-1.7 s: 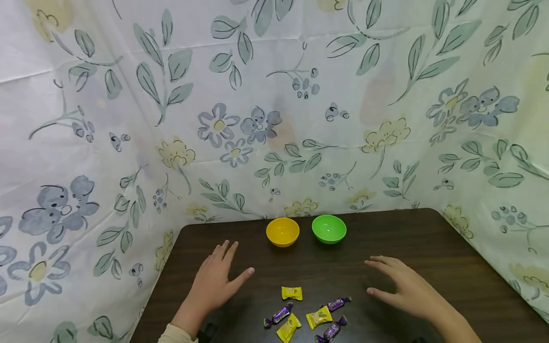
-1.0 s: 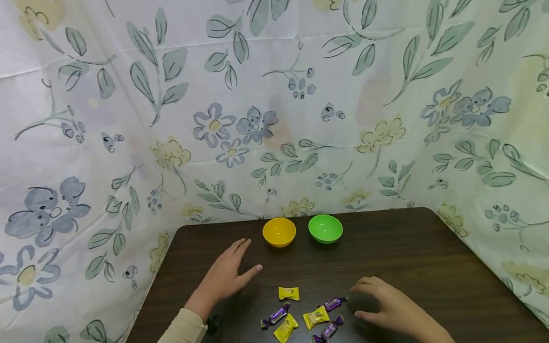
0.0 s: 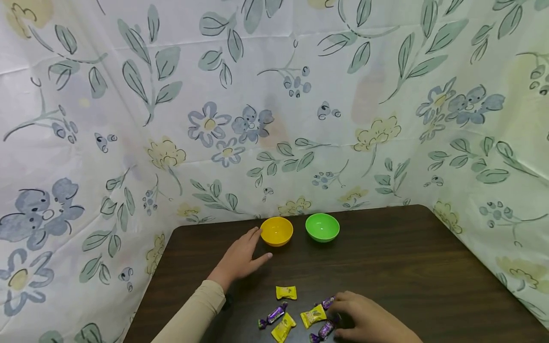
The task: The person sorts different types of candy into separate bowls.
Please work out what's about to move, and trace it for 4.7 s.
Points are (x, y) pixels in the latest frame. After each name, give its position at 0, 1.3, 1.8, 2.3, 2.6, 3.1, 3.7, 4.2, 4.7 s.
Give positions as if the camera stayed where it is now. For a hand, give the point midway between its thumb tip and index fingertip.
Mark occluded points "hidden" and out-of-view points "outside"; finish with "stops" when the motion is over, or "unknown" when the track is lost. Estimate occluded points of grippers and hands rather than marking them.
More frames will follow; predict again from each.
purple wrapped candy: (324, 331) (324, 331) (324, 331) (322, 334) (321, 333) (317, 303) (312, 256) (296, 235) (285, 227)
left hand: (265, 243) (273, 232) stops
right hand: (330, 331) (328, 341) (327, 340) (327, 340) (326, 339) (323, 311) (317, 266) (300, 244) (288, 233)

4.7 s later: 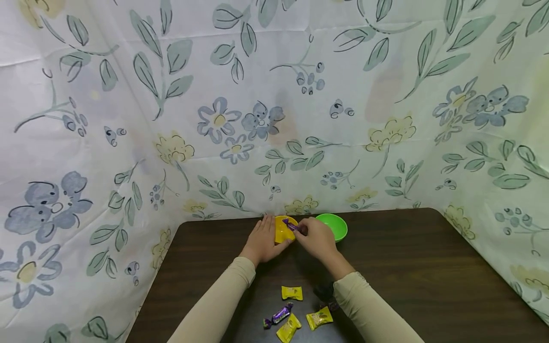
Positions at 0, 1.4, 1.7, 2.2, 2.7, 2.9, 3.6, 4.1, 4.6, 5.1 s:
purple wrapped candy: (293, 227) (282, 238) stops
purple wrapped candy: (337, 305) (337, 305) (337, 305) (335, 307) (336, 307) (334, 304) (328, 270) (318, 250) (302, 240) (295, 229)
right hand: (296, 233) (314, 282) (328, 300) (333, 313) (333, 314) (333, 309) (328, 275) (317, 256) (302, 246) (293, 233)

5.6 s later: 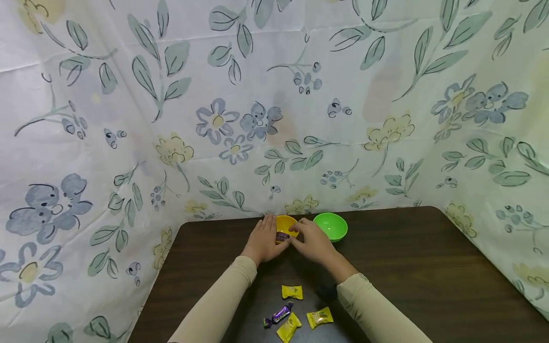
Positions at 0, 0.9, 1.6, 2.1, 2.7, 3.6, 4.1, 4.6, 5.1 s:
purple wrapped candy: (280, 314) (280, 314) (278, 317) (277, 317) (277, 308) (292, 288) (302, 264) (309, 247) (301, 233)
right hand: (289, 238) (279, 300) (279, 322) (277, 323) (275, 314) (293, 293) (300, 268) (305, 252) (298, 238)

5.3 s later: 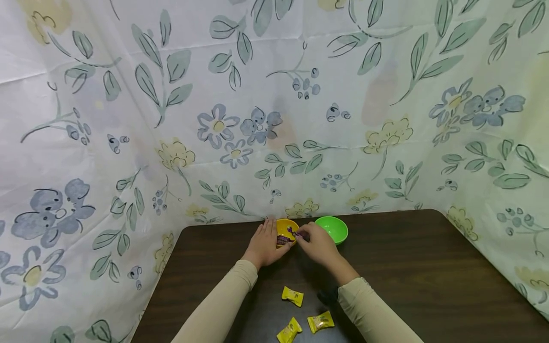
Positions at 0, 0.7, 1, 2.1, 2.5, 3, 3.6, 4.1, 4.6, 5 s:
purple wrapped candy: (298, 233) (284, 235) stops
right hand: (295, 238) (294, 239) (298, 247) (339, 258) (347, 245) (342, 235) (334, 230) stops

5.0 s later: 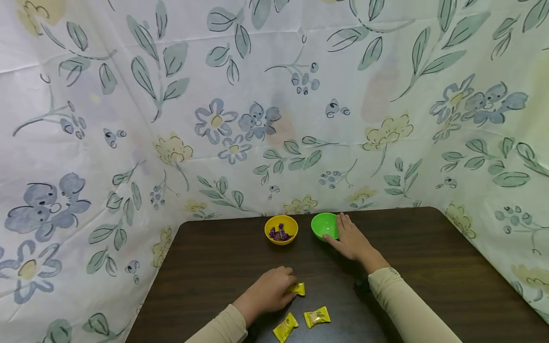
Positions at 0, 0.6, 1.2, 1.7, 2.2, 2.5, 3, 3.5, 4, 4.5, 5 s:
yellow wrapped candy: (298, 289) (304, 270) (307, 250) (312, 232) (328, 232) stops
left hand: (297, 294) (302, 274) (306, 254) (311, 237) (321, 222) (314, 228) (306, 248) (291, 275) (287, 297) (288, 312) (288, 330)

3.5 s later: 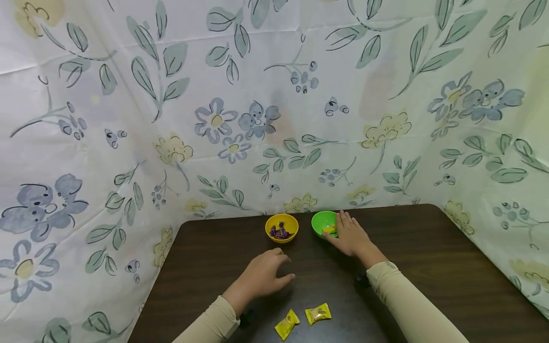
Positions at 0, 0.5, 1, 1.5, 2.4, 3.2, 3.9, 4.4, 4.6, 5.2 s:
yellow wrapped candy: (287, 324) (287, 324) (287, 324) (288, 320) (293, 323) (298, 309) (304, 294) (308, 286) (308, 278) (314, 258)
left hand: (292, 272) (288, 294) (289, 309) (289, 326) (293, 331) (300, 316) (306, 298) (310, 291) (310, 283) (313, 263)

